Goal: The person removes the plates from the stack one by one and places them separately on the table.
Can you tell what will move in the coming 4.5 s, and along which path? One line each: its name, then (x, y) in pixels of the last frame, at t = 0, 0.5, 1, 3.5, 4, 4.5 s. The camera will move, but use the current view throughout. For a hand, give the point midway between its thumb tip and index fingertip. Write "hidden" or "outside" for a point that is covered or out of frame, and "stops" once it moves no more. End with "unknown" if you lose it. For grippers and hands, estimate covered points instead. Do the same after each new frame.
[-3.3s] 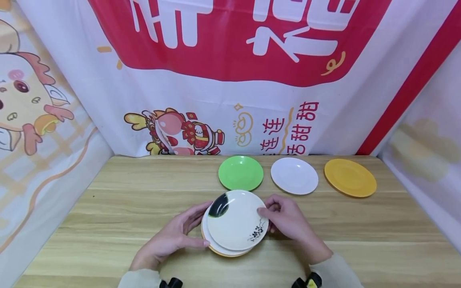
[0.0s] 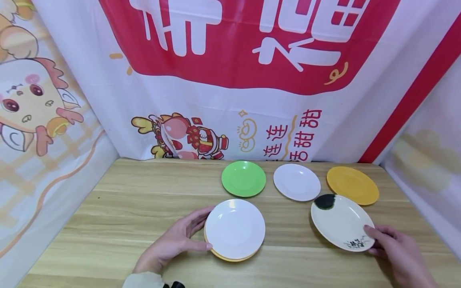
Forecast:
cream plate with dark floral pattern: (343, 222) (348, 225) (353, 227) hidden (374, 241) (374, 241)
right hand: (358, 225) (367, 227) (376, 231) unknown

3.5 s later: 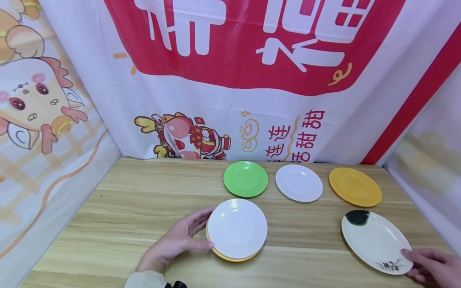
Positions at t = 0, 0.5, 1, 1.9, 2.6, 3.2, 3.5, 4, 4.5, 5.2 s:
white plate: (238, 229) (238, 229) (238, 229) (237, 229) (238, 229) (238, 230) (238, 230) (243, 229) (253, 227) (282, 223)

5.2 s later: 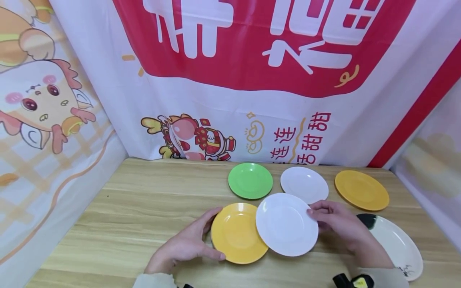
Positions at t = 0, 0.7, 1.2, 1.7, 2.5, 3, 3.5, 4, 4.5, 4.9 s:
white plate: (287, 225) (304, 232) (306, 235) stops
right hand: (302, 210) (317, 215) (318, 218) (319, 221) (321, 220) (287, 212) (253, 232) (250, 233) stops

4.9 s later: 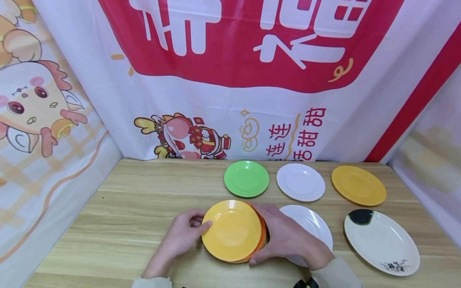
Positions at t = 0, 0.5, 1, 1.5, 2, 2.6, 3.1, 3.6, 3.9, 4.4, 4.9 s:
yellow plate: (231, 230) (222, 223) (221, 221) (218, 212) (211, 194) (201, 182) (197, 178) stops
left hand: (207, 219) (196, 212) (194, 212) (191, 208) (185, 199) (177, 191) (176, 186) stops

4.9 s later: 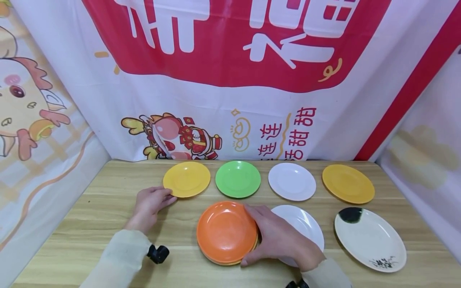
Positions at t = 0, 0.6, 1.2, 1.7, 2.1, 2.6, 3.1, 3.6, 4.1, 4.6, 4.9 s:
left hand: (165, 189) (165, 192) (158, 185) (179, 192) (197, 207) (203, 216) (201, 219) (200, 219) (198, 217) (196, 217) (193, 216)

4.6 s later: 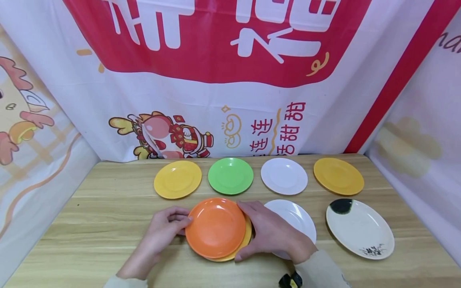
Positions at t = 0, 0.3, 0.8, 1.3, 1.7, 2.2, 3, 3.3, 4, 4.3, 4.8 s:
orange plate: (215, 228) (212, 226) (210, 226) (204, 222) (190, 226) (173, 230) (154, 235) (152, 234) stops
left hand: (189, 216) (186, 215) (183, 215) (176, 213) (162, 218) (145, 225) (128, 231) (125, 231) (123, 230) (121, 230) (116, 223)

